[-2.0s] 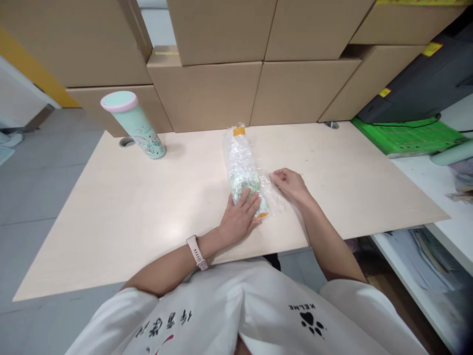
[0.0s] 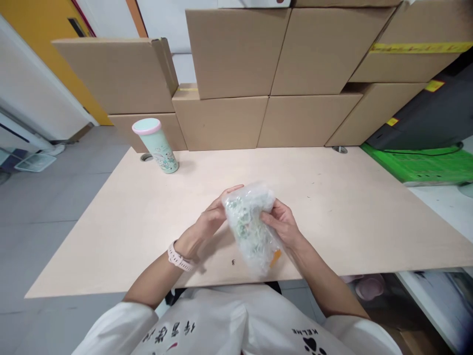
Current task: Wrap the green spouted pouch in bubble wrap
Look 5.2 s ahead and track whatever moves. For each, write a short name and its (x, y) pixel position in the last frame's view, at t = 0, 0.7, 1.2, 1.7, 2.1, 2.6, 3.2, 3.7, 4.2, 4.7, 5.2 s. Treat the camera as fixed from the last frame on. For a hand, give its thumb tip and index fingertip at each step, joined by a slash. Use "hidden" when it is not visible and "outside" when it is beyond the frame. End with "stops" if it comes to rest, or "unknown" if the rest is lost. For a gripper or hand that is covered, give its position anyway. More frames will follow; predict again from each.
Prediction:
green and white spouted pouch: (250, 223) (240, 206) (242, 208) (241, 209) (246, 206) (253, 205) (259, 201) (243, 216) (222, 217) (224, 219) (227, 208)
clear bubble wrap sheet: (251, 226) (239, 211) (242, 211) (241, 211) (247, 206) (260, 166) (261, 187) (262, 197) (277, 198) stops
left hand: (236, 209)/(246, 189) (238, 206)/(228, 181) (240, 214)/(241, 193) (236, 208)/(231, 191) (236, 207)/(232, 191) (222, 195)/(218, 185) (244, 208)/(248, 203) (218, 194)/(216, 188) (211, 183)/(219, 187) (212, 199)/(212, 202) (216, 190)/(211, 194)
right hand: (261, 212)/(257, 202) (244, 213)/(241, 192) (244, 217)/(241, 195) (254, 204)/(257, 209) (264, 196)/(260, 203) (307, 164)/(298, 166) (272, 197)/(264, 200) (255, 205)/(253, 209) (227, 237)/(218, 222) (228, 240)/(222, 218) (248, 204)/(240, 190)

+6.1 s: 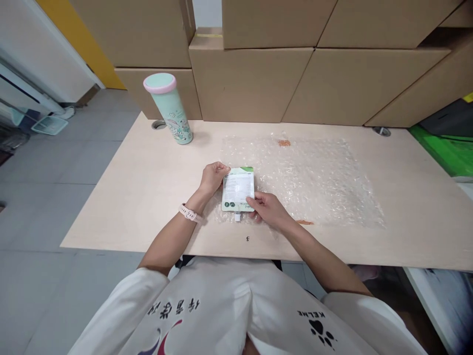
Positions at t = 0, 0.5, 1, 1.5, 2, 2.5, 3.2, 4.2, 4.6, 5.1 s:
green and white spouted pouch: (238, 189) (240, 192) (239, 195) (248, 191) (266, 186) (265, 188) (265, 189) (271, 187) stops
clear bubble wrap sheet: (297, 180) (297, 180) (297, 180) (306, 177) (305, 178) (307, 179) (305, 180) (287, 180) (288, 181) (263, 172)
left hand: (230, 169)/(227, 173) (227, 174)/(225, 178) (218, 170)/(215, 168) (244, 185)/(239, 185) (272, 214)/(278, 209) (269, 216)/(278, 215) (257, 192)/(253, 175) (273, 215)/(284, 200) (271, 205)/(269, 183) (275, 215)/(283, 191)
right hand: (244, 199)/(245, 205) (250, 197)/(257, 208) (254, 199)/(249, 196) (257, 197)/(249, 201) (285, 184)/(286, 195) (283, 190)/(287, 194) (285, 191)/(277, 191) (289, 194)/(286, 201) (283, 188)/(279, 188) (283, 178)/(261, 195)

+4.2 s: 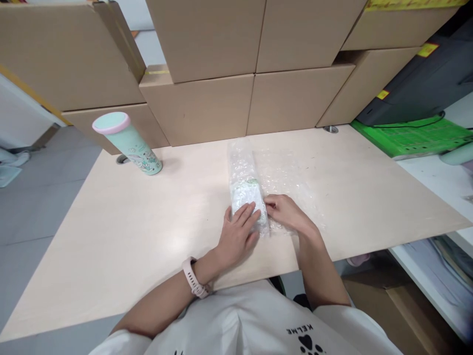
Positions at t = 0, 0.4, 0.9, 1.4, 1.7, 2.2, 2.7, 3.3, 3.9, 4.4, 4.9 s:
green and white spouted pouch: (248, 202) (248, 203) (244, 203) (244, 203) (244, 202) (242, 208) (243, 206) (242, 206) (246, 226) (240, 210) (237, 210)
clear bubble wrap sheet: (263, 190) (264, 191) (238, 189) (237, 188) (236, 187) (239, 193) (240, 192) (241, 193) (240, 213) (241, 215) (237, 215)
left hand: (255, 231)/(262, 213) (250, 222)/(243, 200) (254, 232)/(255, 208) (252, 236)/(261, 213) (252, 232)/(260, 214) unknown
right hand: (266, 206)/(264, 214) (258, 202)/(255, 201) (252, 194)/(238, 215) (254, 197)/(260, 209) (254, 195)/(254, 201) (251, 203)/(256, 209) (255, 197)/(260, 195) (251, 192)/(250, 192) (256, 224)/(241, 207) (247, 203)/(246, 194) (239, 210)/(233, 188)

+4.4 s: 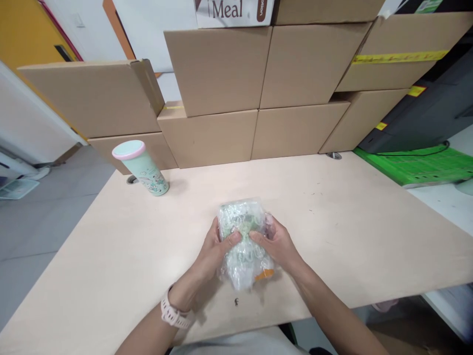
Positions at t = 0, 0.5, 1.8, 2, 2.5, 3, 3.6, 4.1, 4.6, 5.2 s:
green and white spouted pouch: (245, 240) (241, 238) (248, 237) (231, 242) (245, 243) (233, 242) (244, 238) (240, 242) (248, 242) (242, 242)
clear bubble wrap sheet: (245, 244) (241, 243) (251, 240) (235, 231) (261, 211) (280, 212) (287, 233) (288, 229) stops
left hand: (240, 236)/(234, 212) (236, 235)/(236, 212) (228, 228)/(238, 223) (214, 215)/(235, 216) (253, 257)/(249, 238) (227, 239)/(214, 211) (236, 239)/(231, 222) (211, 221)/(206, 209) unknown
right hand: (252, 232)/(251, 221) (243, 238)/(238, 214) (255, 226)/(253, 230) (253, 219)/(254, 227) (275, 212)/(273, 216) (341, 197)/(333, 198) (258, 238)/(256, 244) (249, 260)/(247, 232) (247, 270)/(255, 237) (247, 268)/(248, 242)

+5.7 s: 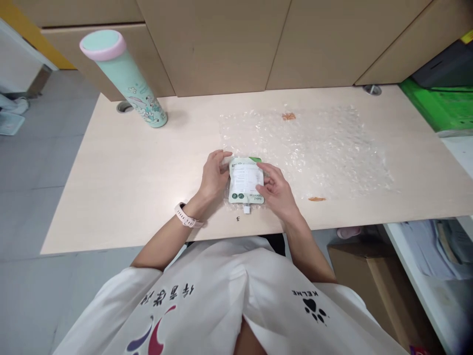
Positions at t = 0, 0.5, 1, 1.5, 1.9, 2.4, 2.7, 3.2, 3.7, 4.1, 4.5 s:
green and white spouted pouch: (246, 180) (249, 181) (248, 181) (262, 176) (262, 175) (260, 176) (262, 174) (262, 175) (259, 173) stops
clear bubble wrap sheet: (302, 156) (302, 156) (302, 156) (316, 156) (310, 156) (311, 156) (309, 155) (308, 155) (308, 159) stops
left hand: (226, 173)/(233, 157) (225, 170)/(226, 151) (230, 168)/(224, 153) (262, 194)/(274, 172) (264, 205)/(277, 182) (265, 203)/(273, 178) (246, 171)/(241, 152) (251, 181)/(248, 158) (253, 185)/(253, 161) (256, 187)/(254, 164) (254, 187)/(255, 165)
right hand: (256, 184)/(255, 164) (261, 184)/(258, 166) (259, 183)/(253, 176) (272, 178)/(254, 181) (276, 181)/(272, 182) (274, 173)/(276, 179) (276, 169)/(279, 174) (278, 169)/(288, 175) (276, 168)/(284, 171) (270, 170)/(271, 169) (266, 176)/(272, 171)

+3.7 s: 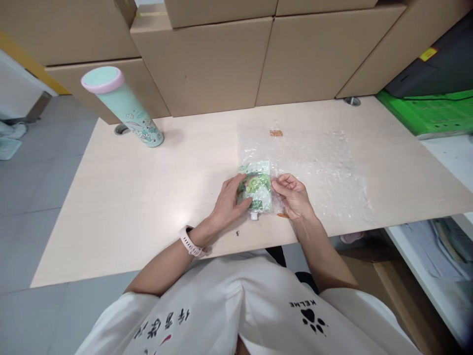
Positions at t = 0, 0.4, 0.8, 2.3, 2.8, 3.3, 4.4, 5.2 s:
green and white spouted pouch: (255, 186) (253, 187) (252, 187) (257, 185) (258, 187) (256, 186) (263, 182) (263, 184)
clear bubble wrap sheet: (299, 172) (296, 172) (296, 172) (274, 170) (274, 170) (272, 168) (264, 163) (260, 165)
left hand: (250, 199)/(248, 175) (253, 200)/(249, 177) (251, 200)/(251, 179) (266, 216)/(273, 189) (270, 225)/(276, 195) (271, 221)/(274, 189) (265, 212)/(275, 188) (259, 209)/(264, 192)
right hand: (271, 181)/(278, 183) (265, 183)/(266, 181) (261, 189)/(267, 183) (249, 200)/(251, 197) (267, 191)/(264, 198) (272, 186)/(267, 182) (267, 193)/(256, 194) (273, 190)/(278, 177)

